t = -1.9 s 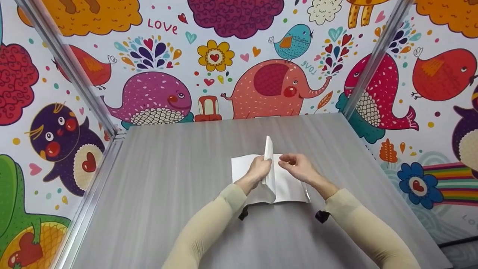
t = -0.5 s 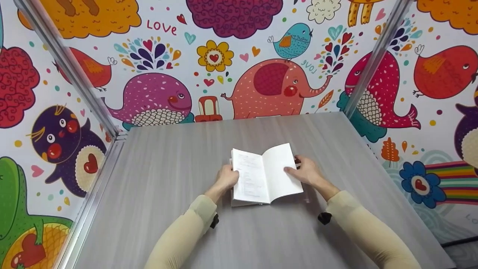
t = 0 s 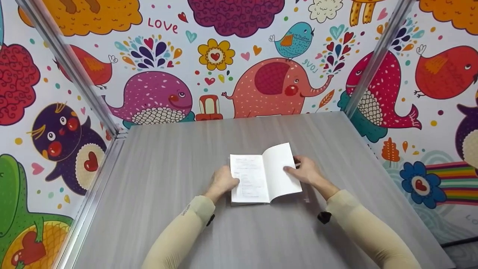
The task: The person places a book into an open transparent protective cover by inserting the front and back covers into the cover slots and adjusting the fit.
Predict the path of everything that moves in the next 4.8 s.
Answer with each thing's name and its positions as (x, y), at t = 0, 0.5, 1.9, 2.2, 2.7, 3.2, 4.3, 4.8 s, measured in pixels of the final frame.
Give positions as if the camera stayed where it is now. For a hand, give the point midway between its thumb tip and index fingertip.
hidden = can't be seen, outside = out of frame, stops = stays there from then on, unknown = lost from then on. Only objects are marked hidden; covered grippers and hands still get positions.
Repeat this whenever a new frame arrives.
transparent plastic book cover: (297, 183) (298, 184) (295, 182) (295, 183) (292, 179) (290, 179) stops
left hand: (233, 181) (235, 179) (283, 162) (282, 163) (279, 167) (278, 172) (277, 177) (278, 178)
right hand: (288, 166) (288, 167) (278, 167) (282, 160) (286, 166) (286, 175) stops

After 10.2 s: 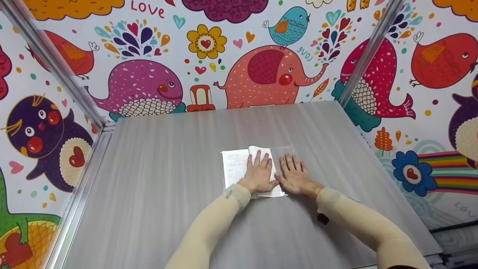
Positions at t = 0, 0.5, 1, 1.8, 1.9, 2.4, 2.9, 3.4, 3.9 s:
paperback book: (252, 173) (252, 173) (253, 173) (257, 174) stops
transparent plastic book cover: (282, 170) (282, 170) (284, 169) (290, 169) (290, 168) (291, 171) stops
left hand: (274, 173) (275, 172) (270, 166) (280, 169) (283, 168) (279, 165) (280, 172) (281, 171) (277, 165)
right hand: (279, 169) (279, 169) (282, 166) (283, 164) (282, 164) (288, 166) (297, 169) (299, 165) (295, 163)

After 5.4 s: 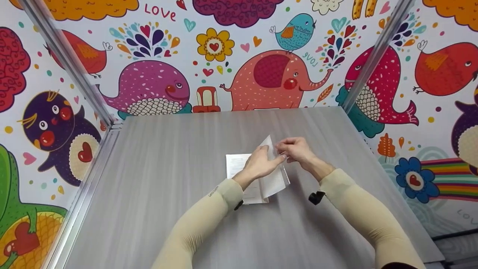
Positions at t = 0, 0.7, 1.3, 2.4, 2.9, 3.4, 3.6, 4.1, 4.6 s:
paperback book: (258, 174) (248, 178) (248, 177) (246, 178) (247, 178) (246, 178) (247, 178) (244, 178) (238, 172)
transparent plastic book cover: (278, 166) (255, 177) (248, 175) (246, 178) (247, 178) (246, 178) (247, 178) (244, 178) (238, 172)
left hand: (276, 153) (258, 157) (241, 163) (234, 173) (244, 178) (253, 176) (256, 176) (258, 173) (250, 169)
right hand: (275, 150) (271, 155) (274, 160) (279, 168) stops

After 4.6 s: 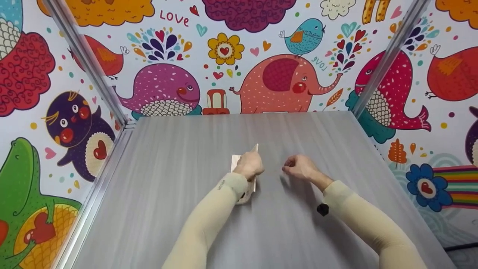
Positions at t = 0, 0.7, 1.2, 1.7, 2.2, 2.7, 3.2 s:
paperback book: (245, 173) (242, 167) (249, 160) (255, 150) (252, 150) (253, 155) (252, 164)
transparent plastic book cover: (245, 173) (242, 167) (249, 160) (255, 150) (252, 150) (253, 155) (252, 164)
left hand: (257, 171) (248, 164) (251, 154) (251, 143) (243, 142) (239, 156) (237, 168)
right hand: (284, 172) (274, 172) (265, 167) (259, 161) (262, 160) (267, 162) (266, 170)

